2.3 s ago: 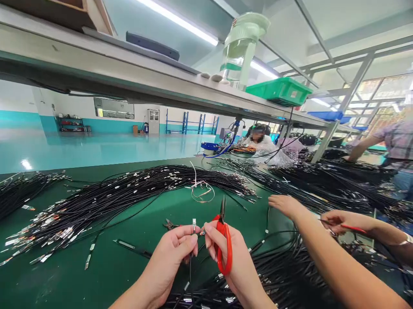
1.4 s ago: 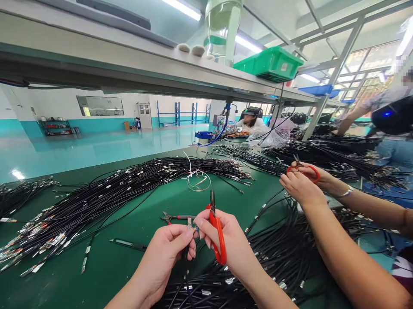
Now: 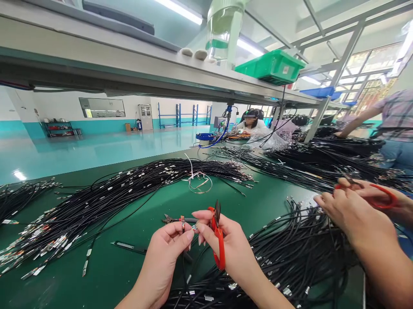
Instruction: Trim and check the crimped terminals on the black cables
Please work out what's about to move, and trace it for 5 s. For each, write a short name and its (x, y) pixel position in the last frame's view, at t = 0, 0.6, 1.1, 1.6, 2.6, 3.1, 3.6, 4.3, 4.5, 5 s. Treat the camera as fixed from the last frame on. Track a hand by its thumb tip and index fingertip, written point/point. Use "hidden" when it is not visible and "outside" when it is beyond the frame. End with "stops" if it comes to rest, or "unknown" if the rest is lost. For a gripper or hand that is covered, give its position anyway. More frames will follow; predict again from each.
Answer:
red-handled scissors: (218, 233) (223, 225) (184, 256) (197, 248) (226, 230) (222, 229) (224, 228) (224, 230) stops
single black cable with crimped terminals: (183, 257) (194, 256) (175, 235) (187, 254) (201, 243) stops
left hand: (194, 230)/(194, 237) (206, 237)/(209, 237) (173, 217)/(174, 206) (179, 219)/(178, 225) (206, 238)/(207, 235) (206, 241)/(203, 230) (203, 240)/(202, 234) (203, 241)/(204, 233) (203, 241)/(204, 233) (204, 239)/(201, 229)
right hand: (198, 222)/(193, 217) (203, 215)/(201, 210) (187, 266)/(194, 268) unknown

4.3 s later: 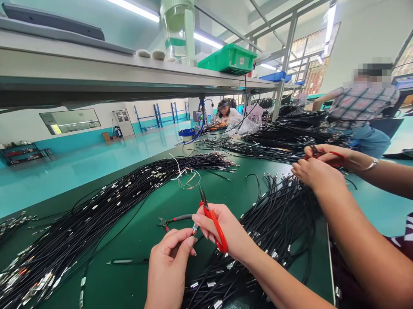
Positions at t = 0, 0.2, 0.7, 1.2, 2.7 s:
red-handled scissors: (211, 220) (210, 221) (209, 221) (207, 221) (238, 181)
single black cable with crimped terminals: (193, 237) (193, 237) (193, 237) (192, 236) (217, 150)
left hand: (195, 235)/(196, 227) (194, 236)/(195, 228) (195, 233)/(192, 224) (194, 234)/(192, 228) outside/(195, 276)
right hand: (190, 216)/(200, 225) (191, 214)/(202, 229) (191, 216)/(203, 230) (193, 214)/(204, 234) (227, 178)/(227, 177)

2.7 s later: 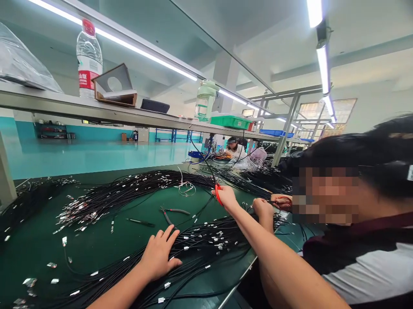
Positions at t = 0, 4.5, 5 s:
red-handled scissors: (218, 193) outside (97, 233)

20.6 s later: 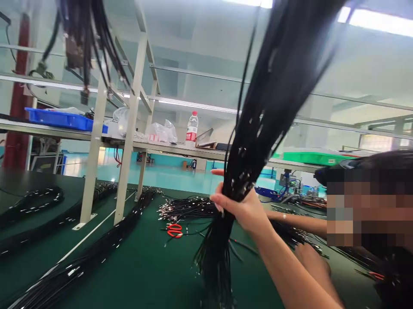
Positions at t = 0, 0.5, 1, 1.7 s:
bundle of black cables: (261, 120) (137, 50) (73, 97) outside
right hand: (212, 193)/(211, 175) (183, 135)/(188, 132) (81, 150)/(89, 153) outside/(8, 162)

